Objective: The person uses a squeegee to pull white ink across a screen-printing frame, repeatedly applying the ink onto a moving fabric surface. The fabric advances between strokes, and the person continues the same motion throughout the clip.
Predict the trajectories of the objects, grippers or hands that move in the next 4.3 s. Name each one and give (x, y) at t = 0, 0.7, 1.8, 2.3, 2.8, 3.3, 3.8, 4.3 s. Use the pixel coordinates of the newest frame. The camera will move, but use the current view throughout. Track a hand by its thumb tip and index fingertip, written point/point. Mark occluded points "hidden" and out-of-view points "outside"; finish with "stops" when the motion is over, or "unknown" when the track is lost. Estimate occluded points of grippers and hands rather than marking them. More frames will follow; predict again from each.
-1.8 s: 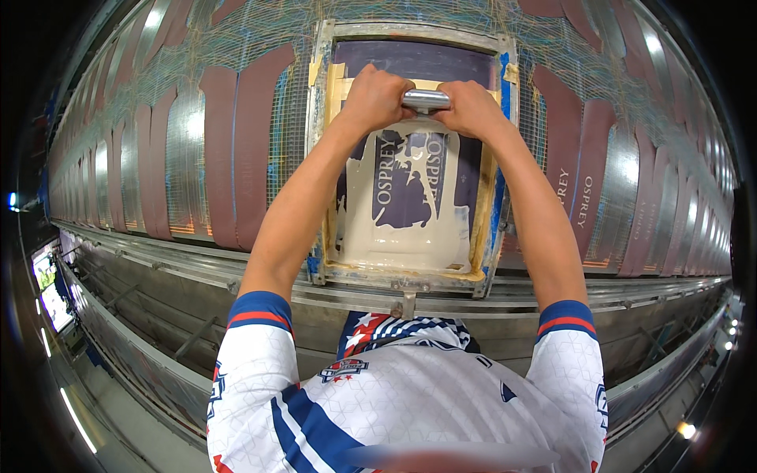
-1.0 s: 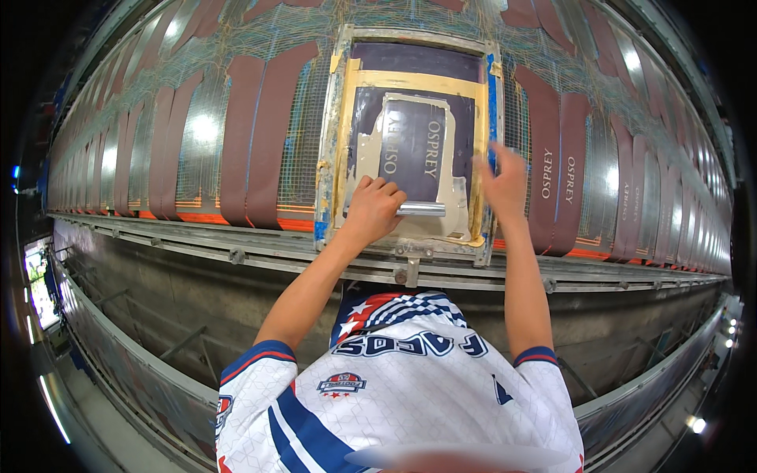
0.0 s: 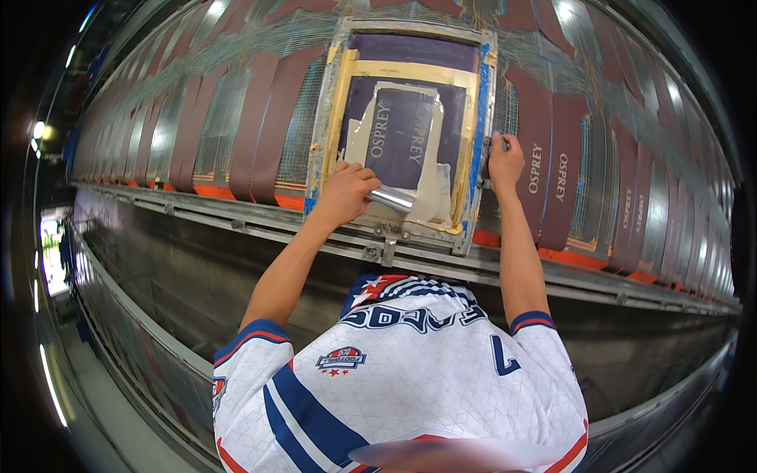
metal-handled squeegee: (382, 196) (401, 198) (394, 194) (412, 96) (396, 195) (408, 139) (418, 98) (400, 203)
left hand: (365, 197)/(376, 187) (389, 183)/(397, 186) (374, 197)/(384, 185) (397, 102)/(403, 93) (378, 195)/(388, 184) (392, 145)/(394, 135) (404, 107)/(406, 97) (383, 205)/(386, 194)
right hand: (496, 134)/(499, 139) (525, 225)/(530, 216) (523, 243)/(526, 238) (522, 246)/(525, 242) (524, 245)/(526, 241) (442, 132)/(446, 121) (433, 111)/(434, 105) (416, 208)/(416, 199)

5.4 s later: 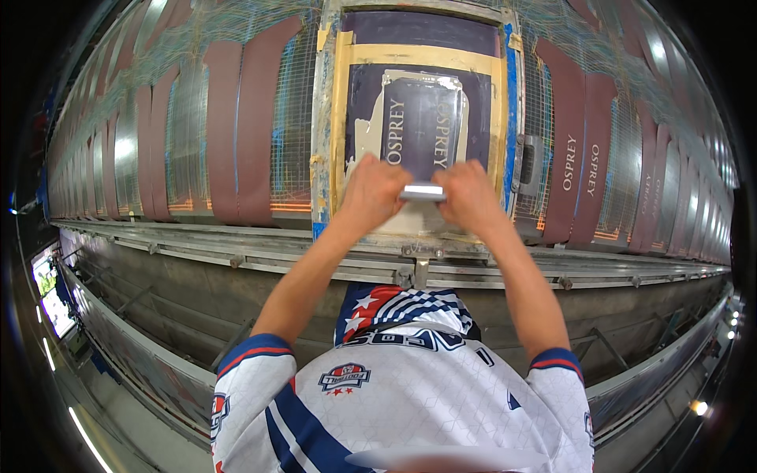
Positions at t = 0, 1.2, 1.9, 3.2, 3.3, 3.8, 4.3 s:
metal-handled squeegee: (421, 192) (348, 199) (290, 193) (311, 201) (315, 216) (332, 164) (333, 86)
screen-printing frame: (418, 122) (360, 122) (320, 122) (328, 124) (330, 125) (329, 118) (329, 118)
left hand: (404, 192)/(406, 180) (328, 204)/(333, 194) (284, 198)/(284, 189) (291, 211)/(300, 195) (299, 220)/(306, 207) (316, 170)/(313, 160) (317, 101)/(314, 88)
right hand: (442, 194)/(440, 181) (464, 120)/(468, 117) (406, 117)/(409, 116) (421, 121)/(427, 116) (429, 118)/(433, 114) (432, 121)/(438, 119) (340, 94)/(350, 78)

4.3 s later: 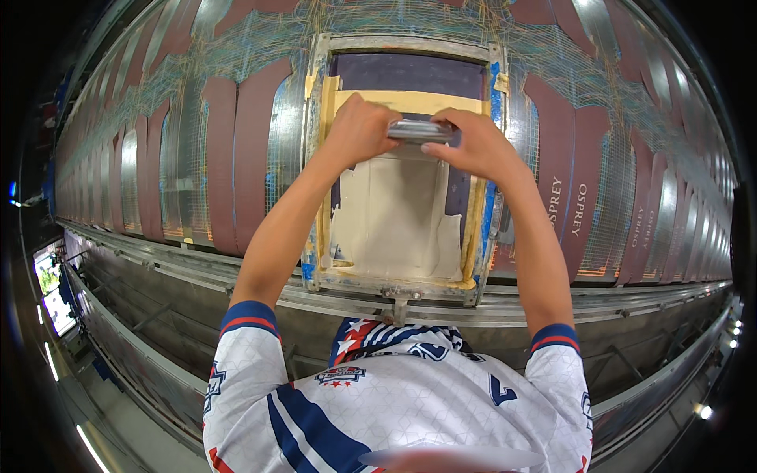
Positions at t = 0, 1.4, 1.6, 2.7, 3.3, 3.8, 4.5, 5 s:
metal-handled squeegee: (418, 131) (415, 117) (416, 119) (403, 255) (371, 267) (380, 144) (382, 122) (374, 238)
screen-printing frame: (403, 163) (403, 163) (403, 163) (404, 161) (378, 159) stops
left hand: (394, 145)/(392, 129) (399, 130)/(396, 118) (401, 132)/(398, 119) (378, 256)/(382, 246) (350, 265)/(351, 259) (361, 154)/(354, 143) (364, 134)/(361, 123) (352, 235)/(354, 227)
right hand: (433, 145)/(439, 126) (433, 131)/(437, 124) (434, 134)/(435, 127) (528, 165)/(525, 173) (492, 162)/(491, 171) (484, 171)/(492, 178) (398, 137)/(402, 128) (390, 236)/(392, 231)

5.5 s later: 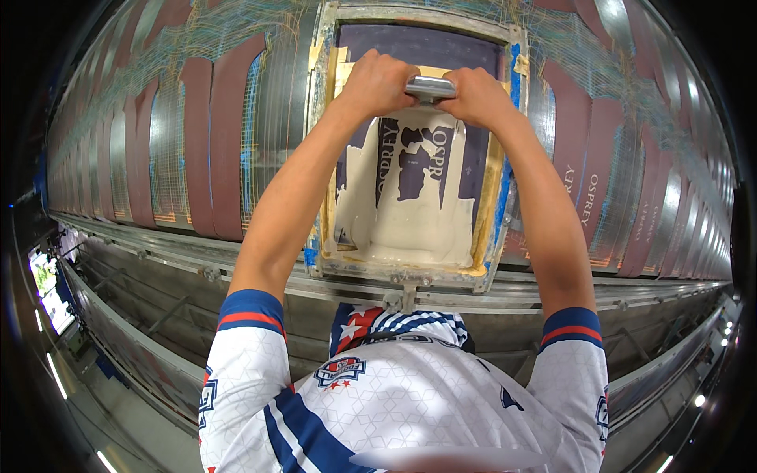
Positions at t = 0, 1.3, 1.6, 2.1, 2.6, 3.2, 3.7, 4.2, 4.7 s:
metal-handled squeegee: (429, 88) (364, 228) (236, 213) (241, 198) (236, 102) (243, 190) (240, 117) (246, 94) (239, 214)
screen-printing frame: (415, 142) (365, 134) (247, 139) stops
left hand: (410, 102)/(407, 87) (342, 232)/(343, 223) (229, 218)/(224, 212) (234, 205)/(226, 195) (230, 115)/(226, 104) (232, 194)/(229, 188) (231, 130)/(226, 118) (237, 109)/(234, 96) (232, 216)/(228, 208)
right hand: (444, 103)/(447, 92) (498, 144)/(496, 154) (336, 119)/(345, 126) (339, 124)/(351, 130) (238, 110)/(252, 91) (258, 198)/(256, 186) (253, 127)/(255, 116) (257, 104)/(262, 94) (244, 223)/(246, 199)

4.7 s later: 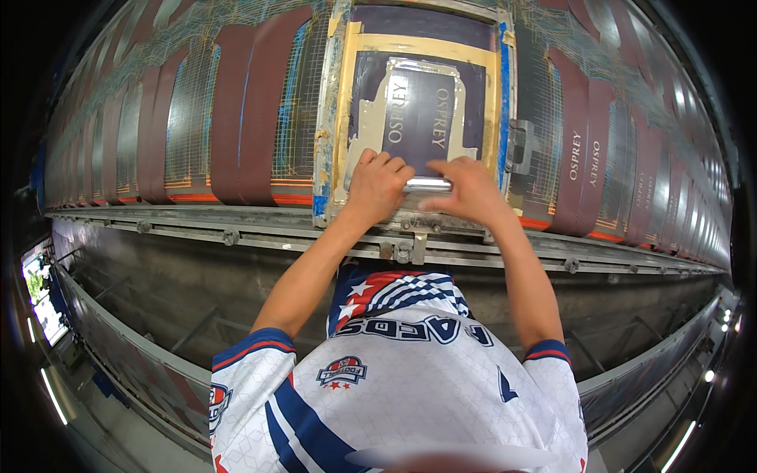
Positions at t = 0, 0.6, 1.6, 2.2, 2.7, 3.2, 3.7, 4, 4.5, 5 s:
metal-handled squeegee: (420, 186) (406, 184) (281, 176) (296, 69) (291, 169) (295, 74) (296, 88) (284, 175) (284, 180) (182, 176)
screen-printing frame: (416, 109) (411, 105) (304, 109) (299, 111) (299, 111) (299, 111) (299, 111) (299, 111) (323, 110) (208, 116)
left hand: (400, 189)/(406, 178) (385, 189)/(389, 175) (270, 186)/(266, 174) (287, 81)/(282, 72) (279, 172)/(278, 162) (284, 87)/(280, 77) (284, 99)/(282, 90) (274, 179)/(272, 168) (272, 183)/(273, 171) (181, 181)/(178, 174)
right hand: (430, 196)/(433, 169) (523, 107)/(523, 114) (383, 99)/(395, 105) (306, 77)/(315, 69) (307, 173)/(305, 163) (306, 83)/(312, 75) (310, 98)/(312, 90) (292, 182)/(297, 165) (400, 96)/(407, 104) (243, 101)/(255, 103)

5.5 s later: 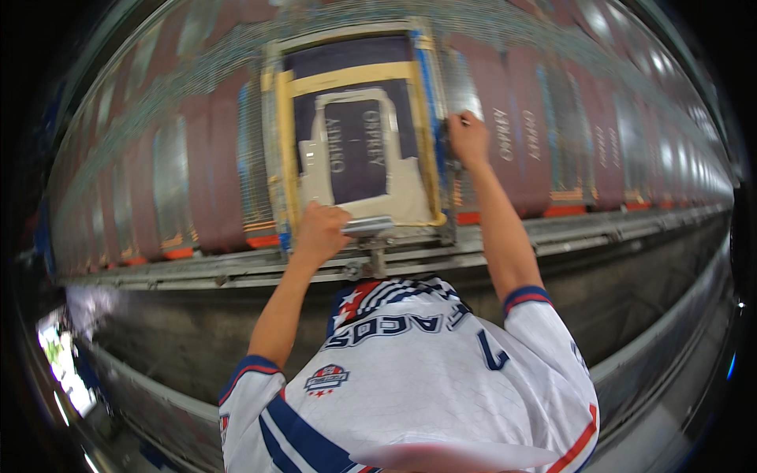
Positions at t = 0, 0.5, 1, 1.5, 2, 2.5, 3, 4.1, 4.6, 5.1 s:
metal-handled squeegee: (361, 227) (359, 106) (360, 95) (375, 206) (363, 91) (366, 120) (374, 199) (328, 213) (326, 107) (325, 91)
screen-printing frame: (357, 142) (358, 134) (358, 134) (358, 134) (358, 134) (358, 134) (358, 134) (322, 127) stops
left hand: (350, 234)/(348, 223) (348, 123)/(343, 112) (350, 109)/(343, 99) (360, 212)/(359, 202) (350, 104)/(345, 95) (356, 130)/(348, 123) (358, 206)/(358, 195) (316, 220)/(313, 212) (313, 121)/(306, 108) (310, 102)/(307, 96)
right hand: (451, 113)/(455, 120) (382, 101)/(387, 86) (378, 102)/(380, 96) (392, 207)/(387, 198) (379, 98)/(382, 90) (381, 126)/(384, 119) (445, 112)/(463, 102) (426, 104)/(431, 110) (397, 93)/(411, 92) (344, 98)/(347, 90)

